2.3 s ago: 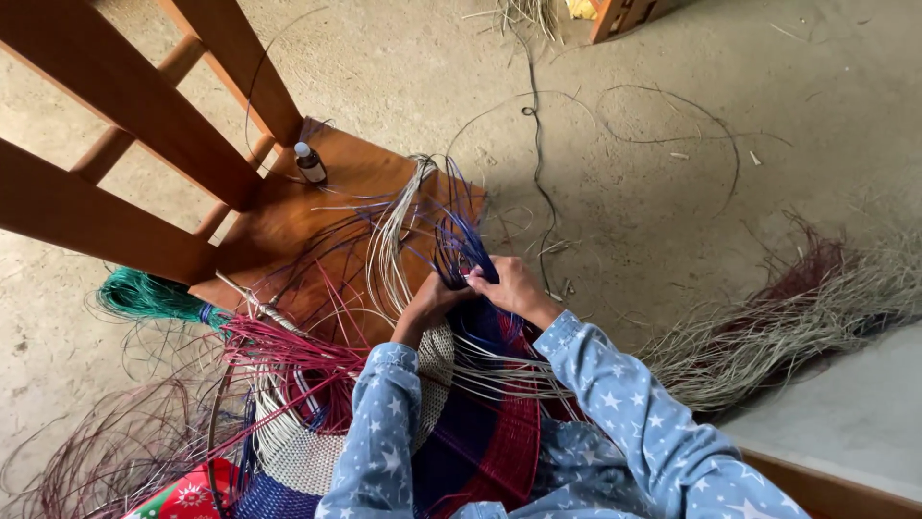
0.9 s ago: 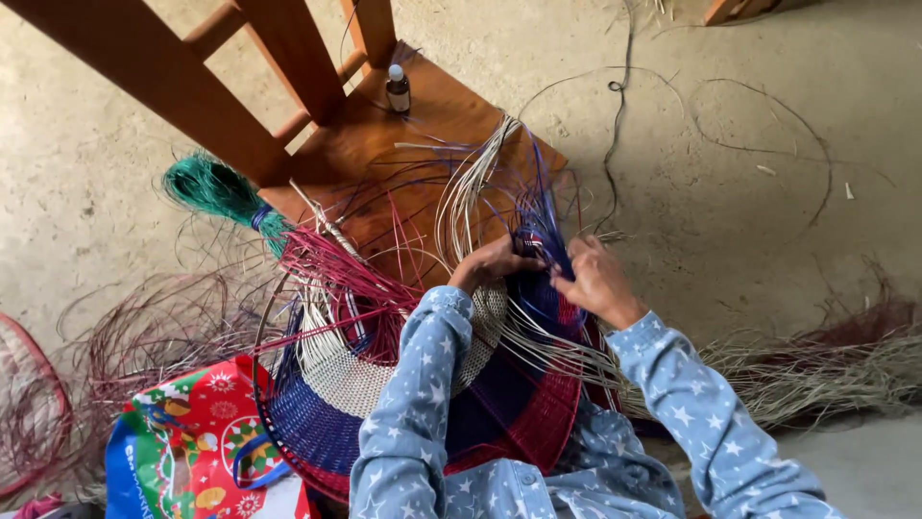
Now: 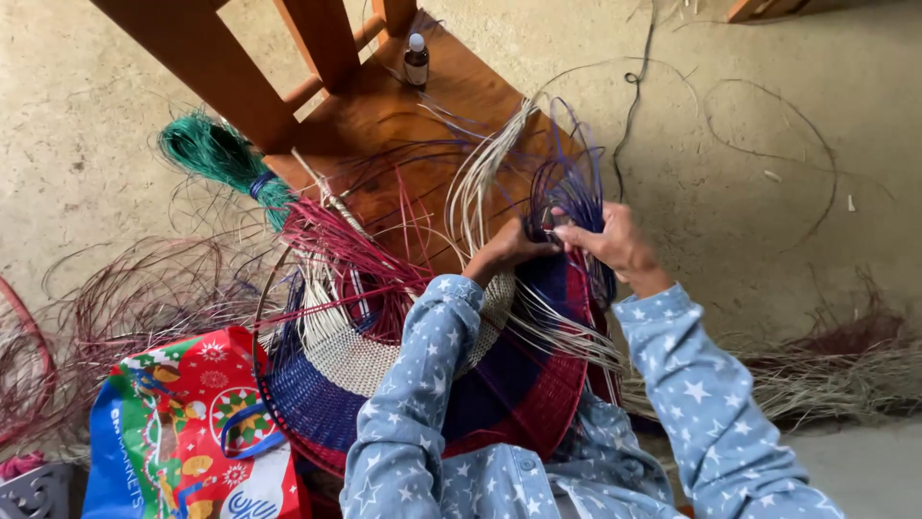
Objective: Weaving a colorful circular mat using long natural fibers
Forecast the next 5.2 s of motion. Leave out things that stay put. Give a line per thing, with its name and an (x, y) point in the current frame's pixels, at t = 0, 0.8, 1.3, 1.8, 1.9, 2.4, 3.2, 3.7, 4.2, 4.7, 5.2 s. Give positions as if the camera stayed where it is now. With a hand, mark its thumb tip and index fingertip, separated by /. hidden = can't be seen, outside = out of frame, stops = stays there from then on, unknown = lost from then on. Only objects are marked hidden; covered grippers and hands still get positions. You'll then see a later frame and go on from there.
bunch of purple fibers: (568, 195) (563, 207) (557, 220) (561, 205) (560, 210) (563, 211) (568, 212) (570, 209) (580, 213) (574, 207) (578, 214)
left hand: (574, 256)/(552, 240) (569, 260)/(551, 243) (564, 264)/(557, 255) (566, 257)/(554, 246) (573, 256)/(558, 247) (577, 259)/(560, 245) (572, 271)/(571, 255) (574, 258)/(563, 245) (570, 264)/(568, 248) (576, 253)/(567, 235) (570, 251)/(562, 242)
right hand: (553, 235)/(559, 227) (566, 243)/(576, 243) (569, 275)/(589, 278) (560, 232)/(588, 243) (567, 242)/(594, 254) (560, 248)/(585, 259) (569, 246)/(572, 262) (565, 245)/(578, 246) (577, 256)/(587, 269) (575, 241)/(591, 248) (563, 264)/(576, 262)

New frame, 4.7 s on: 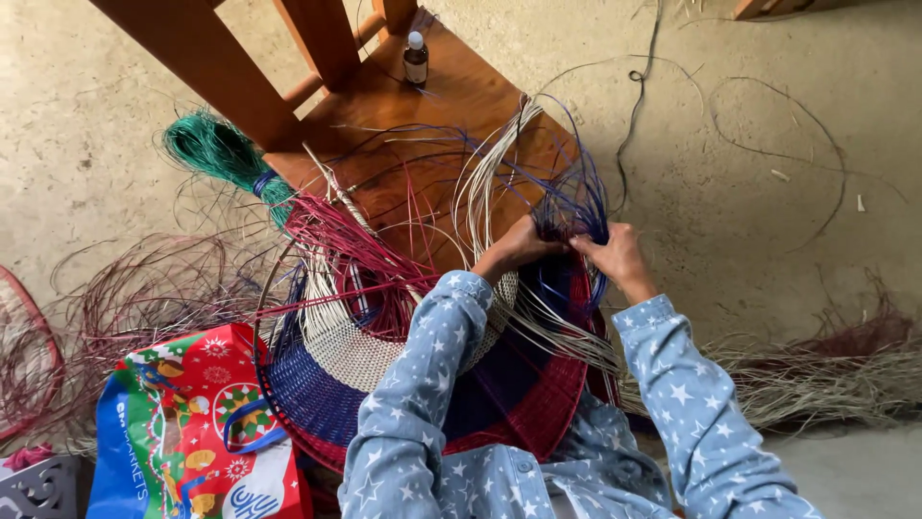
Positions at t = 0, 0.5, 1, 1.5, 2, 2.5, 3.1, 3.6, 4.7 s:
striped circular woven mat: (429, 360) (431, 359) (434, 359) (436, 357) (447, 351) (458, 360) stops
bunch of purple fibers: (573, 205) (576, 212) (584, 200) (580, 196) (598, 208) (611, 184) (673, 158) (699, 106) (581, 41)
left hand: (576, 251)/(566, 234) (569, 249)/(561, 241) (571, 238)/(546, 231) (561, 235)/(547, 231) (583, 221)/(572, 212) (595, 168)/(598, 147) (662, 133)/(650, 70) (659, 31)/outside outside
right hand: (574, 239)/(591, 246) (562, 262)/(575, 261) (579, 236)/(588, 244) (582, 222)/(580, 220) (575, 251)/(591, 233) (606, 260)/(620, 248) (659, 221)/(630, 213) (643, 235)/(645, 205) (620, 277)/(612, 252)

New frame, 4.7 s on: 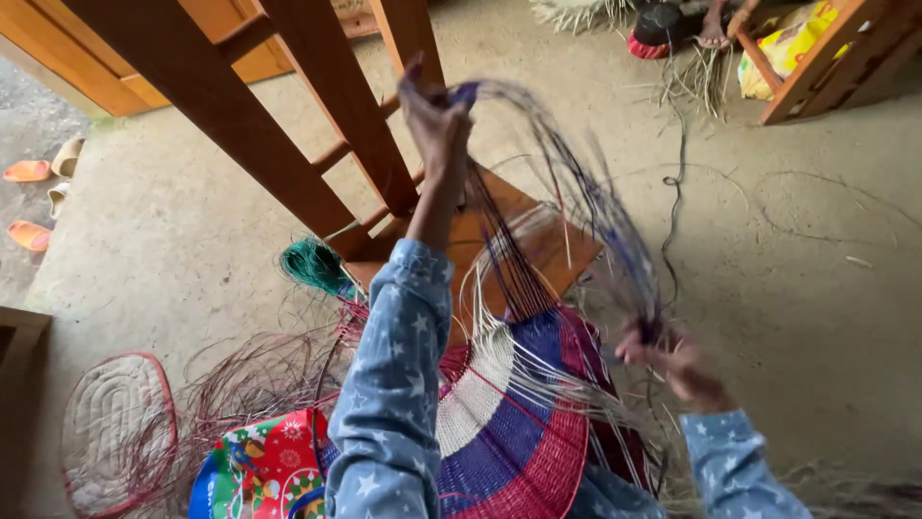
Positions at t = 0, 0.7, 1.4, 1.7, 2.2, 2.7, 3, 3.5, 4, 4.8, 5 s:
striped circular woven mat: (473, 425) (473, 425) (473, 425) (455, 414) (456, 429) (447, 439) (457, 440) (458, 447) (458, 444) (461, 433) (462, 415)
bunch of purple fibers: (569, 166) (552, 204) (540, 314) (641, 419) (690, 422) (727, 468) (598, 386) stops
left hand: (472, 91)/(419, 55) (414, 126)/(398, 113) (498, 86)/(484, 90) (581, 319)/(598, 286) (587, 357)/(588, 313) (584, 385)/(585, 341) (494, 347)/(492, 325) (488, 359)/(468, 354) (476, 359)/(468, 366) (508, 315)/(516, 301) (583, 342)/(599, 323)
right hand: (631, 357)/(625, 334) (686, 400)/(682, 394) (710, 418)/(701, 437) (704, 395)/(684, 428) (914, 487)/(917, 437) (803, 453)/(833, 510) (721, 423)/(758, 422) (533, 346)/(532, 343) (532, 234)/(537, 245) (605, 353)/(608, 357) (607, 379)/(611, 381)

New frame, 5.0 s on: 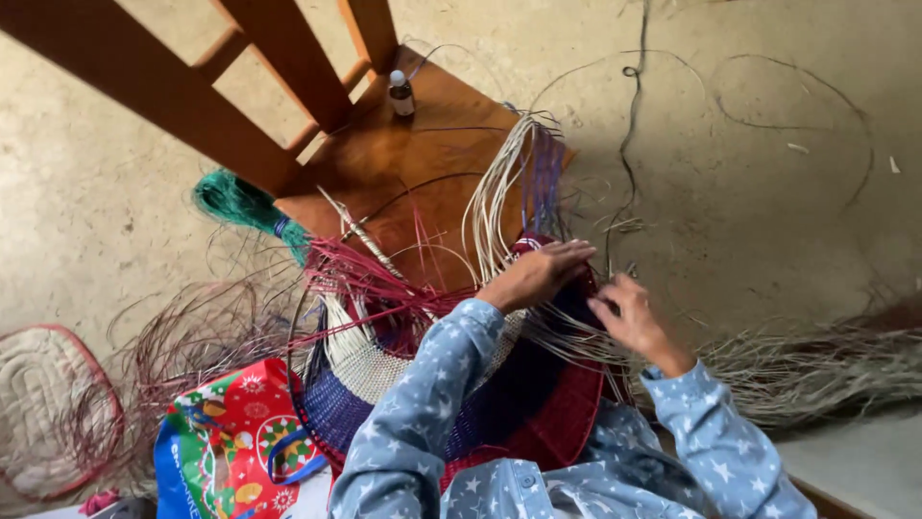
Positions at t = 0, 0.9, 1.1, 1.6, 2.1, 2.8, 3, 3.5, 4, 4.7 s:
striped circular woven mat: (449, 368) (461, 359) (460, 357) (460, 355) (461, 356) (507, 322) (507, 322) (490, 330) (460, 348) (450, 357)
left hand: (572, 275)/(589, 252) (568, 255)/(585, 249) (572, 256)/(586, 248) (574, 258)/(585, 248) (587, 236)/(586, 233) (600, 246)/(595, 239) (592, 244)/(598, 240) (590, 227)/(586, 220) (583, 246)/(581, 245) (569, 246)/(565, 234)
right hand: (594, 305)/(597, 305) (604, 254)/(596, 245) (603, 255)/(594, 246) (597, 249)/(596, 245) (608, 246)/(607, 247) (642, 204)/(637, 211) (836, 157)/(829, 154) (590, 230)/(585, 224) unknown

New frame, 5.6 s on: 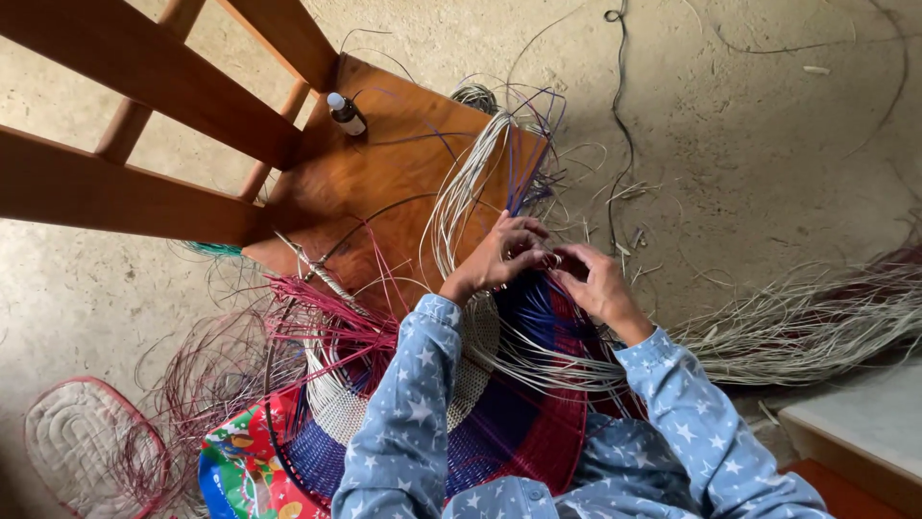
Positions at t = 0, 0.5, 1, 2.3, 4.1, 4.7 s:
left hand: (543, 257)/(538, 256) (545, 263)/(548, 257) (547, 241)/(545, 236) (530, 272)/(523, 271) (553, 262)/(558, 245) (553, 262)/(553, 258)
right hand: (552, 272)/(554, 255) (891, 108)/(833, 129) (546, 268)/(542, 257) (537, 283)/(542, 265) (576, 243)/(569, 241) (606, 258)/(598, 253)

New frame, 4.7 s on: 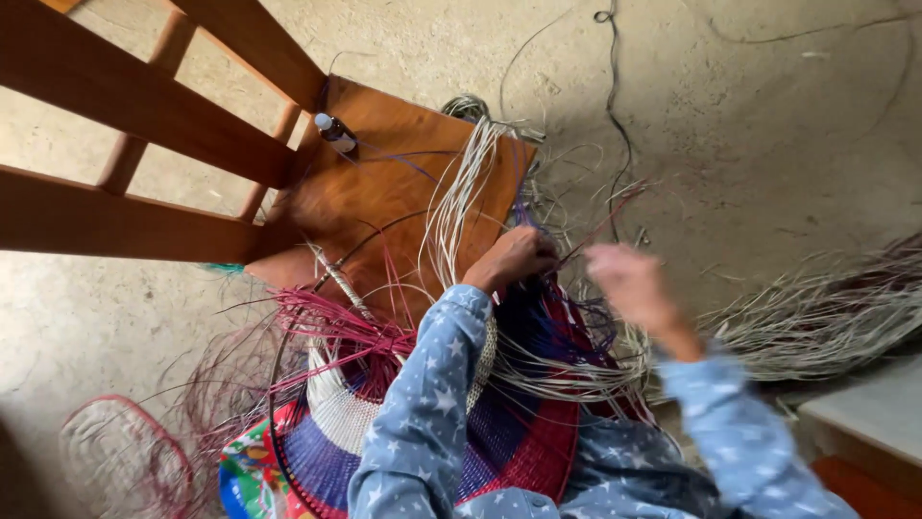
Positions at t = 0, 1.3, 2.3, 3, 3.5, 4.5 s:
striped circular woven mat: (432, 411) (435, 413) (433, 421) (453, 406) stops
left hand: (554, 266)/(554, 262) (540, 275)/(536, 271) (350, 341)/(354, 324) (387, 346)/(378, 338) (452, 321)/(442, 317) (431, 322)/(424, 324)
right hand: (605, 260)/(597, 256) (549, 287)/(549, 267) (543, 285)/(545, 272) (569, 284)/(571, 272) (566, 287)/(567, 274) (573, 290)/(575, 278)

